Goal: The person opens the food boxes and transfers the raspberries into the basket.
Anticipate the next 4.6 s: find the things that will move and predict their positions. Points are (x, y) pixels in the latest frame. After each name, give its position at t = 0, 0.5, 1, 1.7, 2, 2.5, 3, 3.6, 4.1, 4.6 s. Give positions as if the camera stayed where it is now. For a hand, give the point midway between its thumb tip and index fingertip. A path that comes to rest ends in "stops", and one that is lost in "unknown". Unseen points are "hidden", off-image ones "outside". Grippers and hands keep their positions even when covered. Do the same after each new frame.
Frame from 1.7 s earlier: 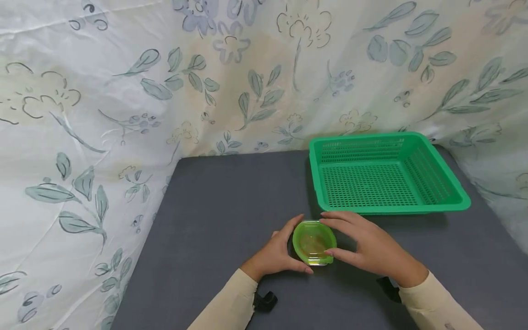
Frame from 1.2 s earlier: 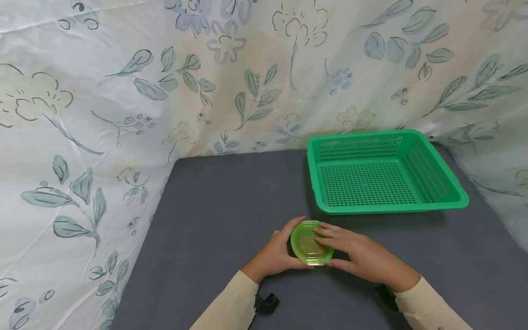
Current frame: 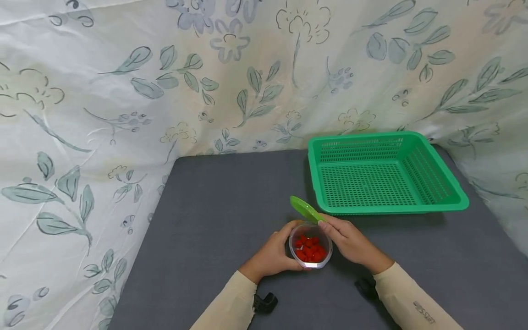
red raspberry: hidden hidden hidden hidden hidden hidden (307, 236) (306, 230) (310, 228) (322, 214)
right hand: (318, 220) (311, 216) (316, 222) (308, 244) (308, 250) (309, 252) (307, 243) (307, 237) (310, 234) (323, 221)

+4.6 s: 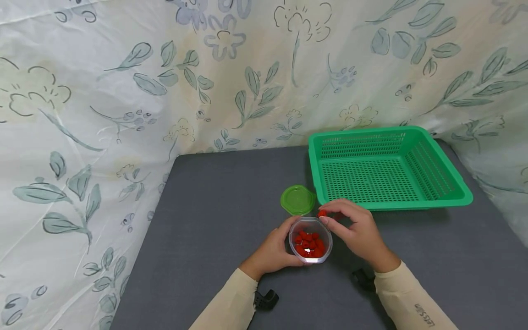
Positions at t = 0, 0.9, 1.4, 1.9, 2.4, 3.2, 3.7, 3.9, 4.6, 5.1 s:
red raspberry: (323, 213) (345, 197) (331, 201) stops
right hand: (324, 220) (347, 199) (346, 199) (346, 200) (335, 209) (309, 235) (310, 243) (312, 247) (315, 249) (314, 251)

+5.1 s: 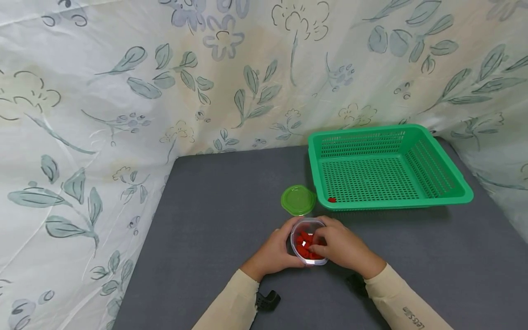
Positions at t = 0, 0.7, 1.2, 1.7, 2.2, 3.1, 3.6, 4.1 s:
red raspberry: hidden hidden (307, 237) (308, 234) (311, 226) (333, 203) (338, 199) (330, 189)
right hand: (315, 251) (316, 247) (313, 241) (311, 239) (312, 230) (337, 208) (341, 204) (341, 203)

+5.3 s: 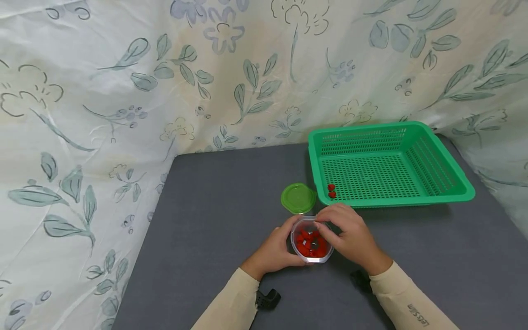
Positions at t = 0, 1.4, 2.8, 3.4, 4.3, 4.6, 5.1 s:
red raspberry: hidden hidden (310, 236) (307, 231) (323, 209) (332, 201) (343, 194)
right hand: (316, 226) (315, 244) (311, 241) (308, 235) (325, 213) (334, 204) (345, 197)

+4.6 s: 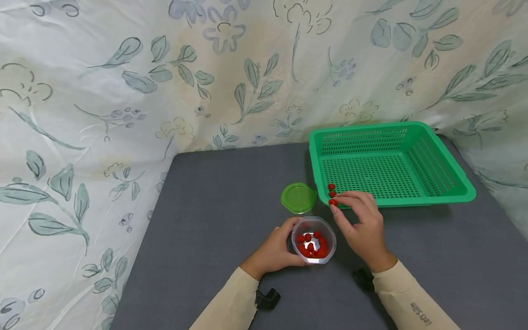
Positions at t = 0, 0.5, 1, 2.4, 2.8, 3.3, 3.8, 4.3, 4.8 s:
red raspberry: (332, 202) (343, 195) (342, 195) hidden (337, 199) stops
right hand: (335, 204) (345, 197) (344, 197) (335, 208) (319, 222) (309, 238) stops

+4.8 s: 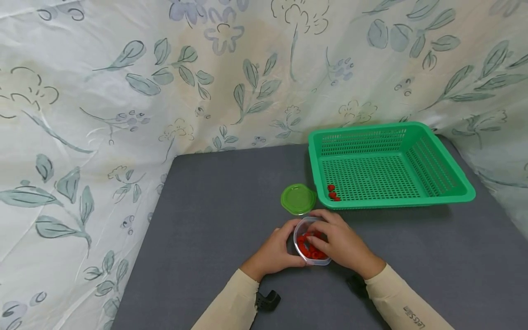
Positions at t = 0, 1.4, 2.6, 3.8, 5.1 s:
red raspberry: (309, 235) (321, 210) (339, 197) (329, 195) (329, 195)
right hand: (310, 240) (324, 213) (344, 198) (332, 208) (310, 241)

